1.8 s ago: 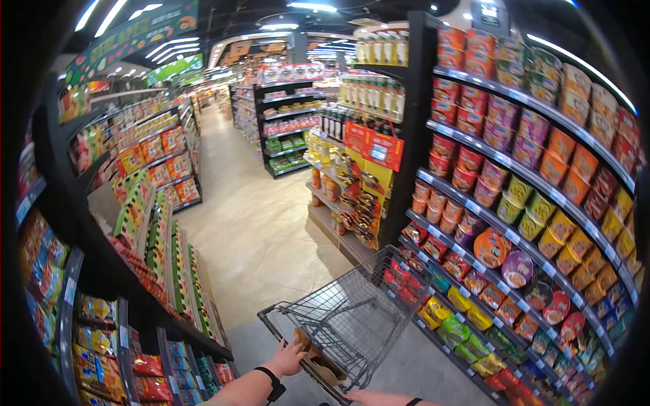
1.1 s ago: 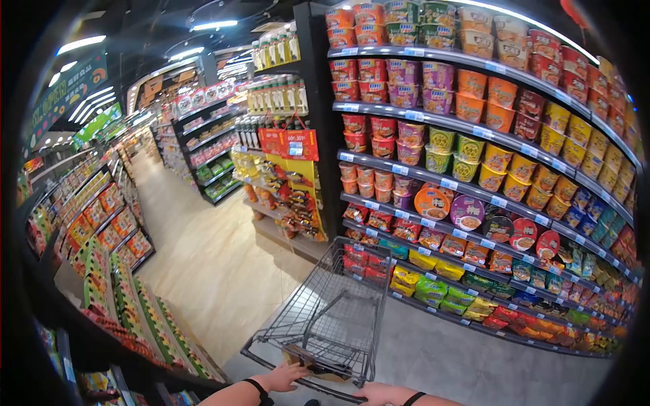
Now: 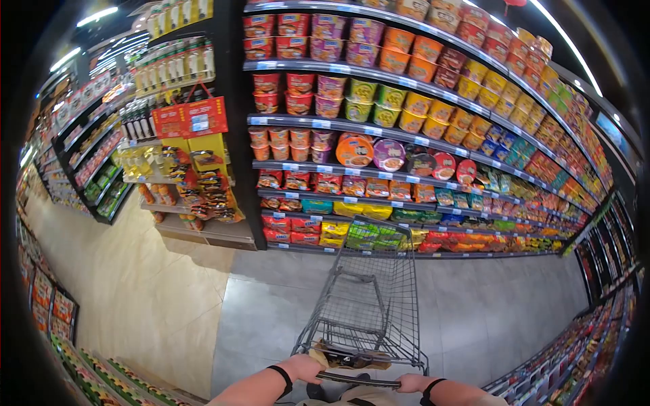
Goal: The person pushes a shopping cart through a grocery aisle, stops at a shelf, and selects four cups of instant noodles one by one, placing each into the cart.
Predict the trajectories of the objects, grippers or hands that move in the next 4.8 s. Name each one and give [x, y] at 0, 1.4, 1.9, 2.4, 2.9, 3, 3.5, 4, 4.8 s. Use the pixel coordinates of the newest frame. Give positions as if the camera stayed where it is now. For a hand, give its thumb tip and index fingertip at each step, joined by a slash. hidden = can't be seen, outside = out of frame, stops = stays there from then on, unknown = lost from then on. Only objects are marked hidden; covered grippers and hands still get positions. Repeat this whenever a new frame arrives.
gray wire shopping cart: [364, 302] [477, 307] [502, 297] [524, 281] [536, 275] [538, 273] [539, 265] [533, 258] [527, 269]
left hand: [321, 382]/[320, 372] [412, 356]/[407, 353] [444, 328]/[440, 325] [482, 303]/[477, 301] [502, 298]/[497, 297] [507, 298]/[501, 297] [523, 307]/[516, 308] [533, 307]/[527, 308] [535, 313]/[530, 315]
right hand: [395, 392]/[393, 388] [454, 389]/[451, 384] [478, 366]/[476, 363] [507, 343]/[504, 342] [524, 332]/[523, 331] [528, 328]/[526, 328] [543, 318]/[540, 315] [549, 308]/[545, 307] [563, 282]/[560, 281]

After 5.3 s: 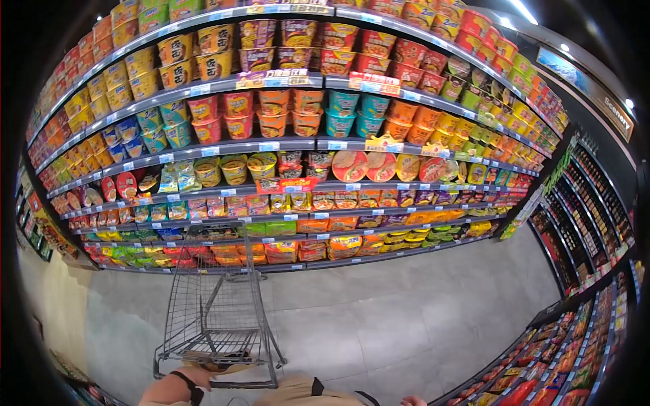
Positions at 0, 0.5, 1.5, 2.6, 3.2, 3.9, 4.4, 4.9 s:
orange instant noodle cup: [274, 101] [274, 101] [274, 101] [274, 101] [270, 108] [286, 140] [294, 204] [253, 281]
left hand: [211, 391]/[215, 381] [234, 389]/[237, 389] [274, 376]/[263, 372] [241, 117]/[240, 106] [263, 111]/[260, 99] [287, 158]/[269, 143] [295, 220]/[275, 205] [270, 293]/[240, 295]
right hand: [402, 402]/[402, 399] [419, 358]/[416, 357] [363, 208]/[358, 211] [287, 117]/[281, 111] [288, 118]/[290, 101] [323, 145]/[307, 133] [325, 202]/[305, 198] [259, 277]/[260, 268]

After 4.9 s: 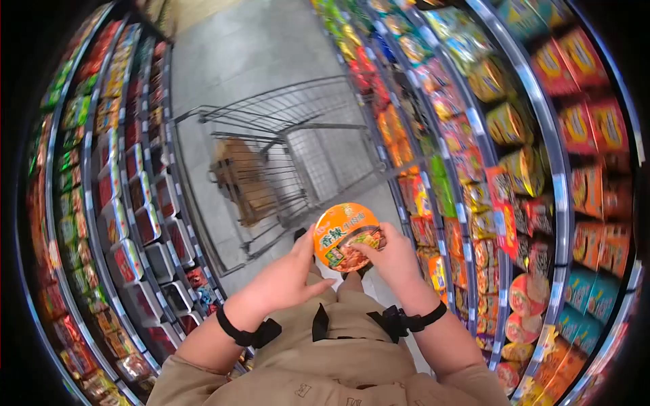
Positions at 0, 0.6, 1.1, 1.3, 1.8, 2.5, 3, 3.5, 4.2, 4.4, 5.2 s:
orange instant noodle cup: [346, 238] [294, 191] [316, 194] [315, 190] stops
orange instant noodle cup: [589, 242] [589, 242] [589, 242] [589, 242] [589, 242] [589, 242] [589, 242] [589, 242] [589, 242] [590, 245] [591, 261]
left hand: [330, 281]/[314, 227] [282, 201]/[268, 184] [304, 202]/[303, 207] [313, 200]/[315, 202] [294, 162]/[298, 161] [232, 197]/[236, 189] [296, 212]/[301, 201] [487, 246]/[493, 237] [608, 241]/[617, 235] [611, 244]/[616, 238] [603, 276]/[623, 258]
right hand: [356, 243]/[375, 234] [309, 190]/[311, 187] [327, 183]/[327, 182] [324, 190]/[327, 191] [336, 170]/[334, 174] [415, 224]/[408, 218] [451, 279]/[444, 273] [524, 333]/[525, 324] [587, 315]/[601, 292] [596, 307]/[611, 290] [586, 341]/[599, 314]

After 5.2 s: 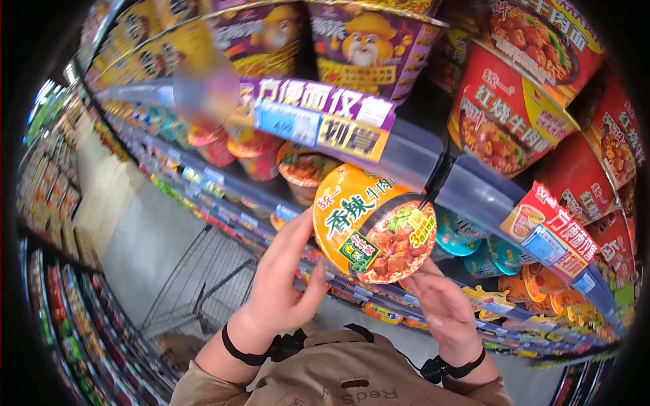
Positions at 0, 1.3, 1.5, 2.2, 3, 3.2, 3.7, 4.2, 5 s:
orange instant noodle cup: [375, 223] [147, 405] [138, 401] [185, 340] [225, 344] [214, 342] [179, 355] hidden hidden
left hand: [316, 266]/[313, 212] outside outside/[128, 405] [185, 353]/[186, 348] [224, 349]/[224, 354] [213, 348]/[211, 352] [164, 364]/[164, 358] [193, 367]/[194, 356] [432, 294]/[452, 250]
right hand: [430, 323]/[413, 277] outside/[160, 399] outside/[149, 393] [181, 335]/[184, 328] [221, 335]/[220, 329] [214, 330]/[215, 326] [204, 332]/[204, 323] [284, 380]/[277, 364] [506, 349]/[539, 308]

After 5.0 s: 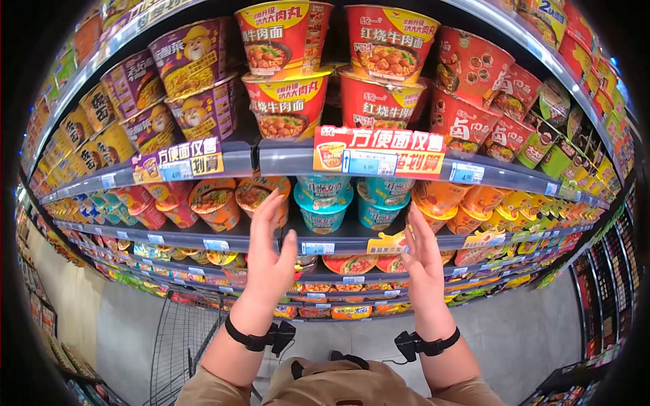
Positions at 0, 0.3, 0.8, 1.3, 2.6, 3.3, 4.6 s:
teal instant noodle cup: [324, 188] [324, 188] [326, 200] [323, 197] outside [184, 401] [204, 405]
left hand: [292, 235]/[282, 198] [313, 201]/[296, 164] [320, 189]/[316, 172] [312, 216]/[284, 177] outside outside outside
right hand: [404, 258]/[416, 212] [387, 217]/[403, 181] [341, 213]/[354, 179] [352, 230]/[364, 185] outside [175, 393]/[174, 387] [195, 389]/[200, 386]

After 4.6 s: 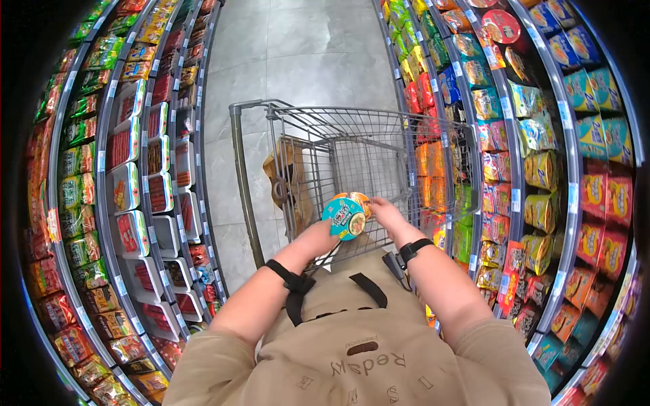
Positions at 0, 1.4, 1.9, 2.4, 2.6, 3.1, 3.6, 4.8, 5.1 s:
teal instant noodle cup: [545, 351] [545, 351] [545, 351] [543, 354] [547, 360] [532, 360] [492, 323] [403, 195] [394, 199]
left hand: [337, 236]/[330, 226] [528, 341]/[535, 337] [541, 361]/[556, 346] [545, 360]/[560, 346] [544, 368]/[563, 353] [518, 374]/[542, 358] [467, 355]/[492, 327] [399, 195]/[384, 189] [389, 193]/[379, 194]
right hand: [368, 204]/[367, 201] [504, 395]/[513, 390] [529, 379]/[539, 373] [535, 369]/[544, 364] [533, 377]/[544, 373] [514, 384]/[530, 371] [492, 358]/[506, 329] [425, 194]/[418, 183] [407, 187]/[405, 186]

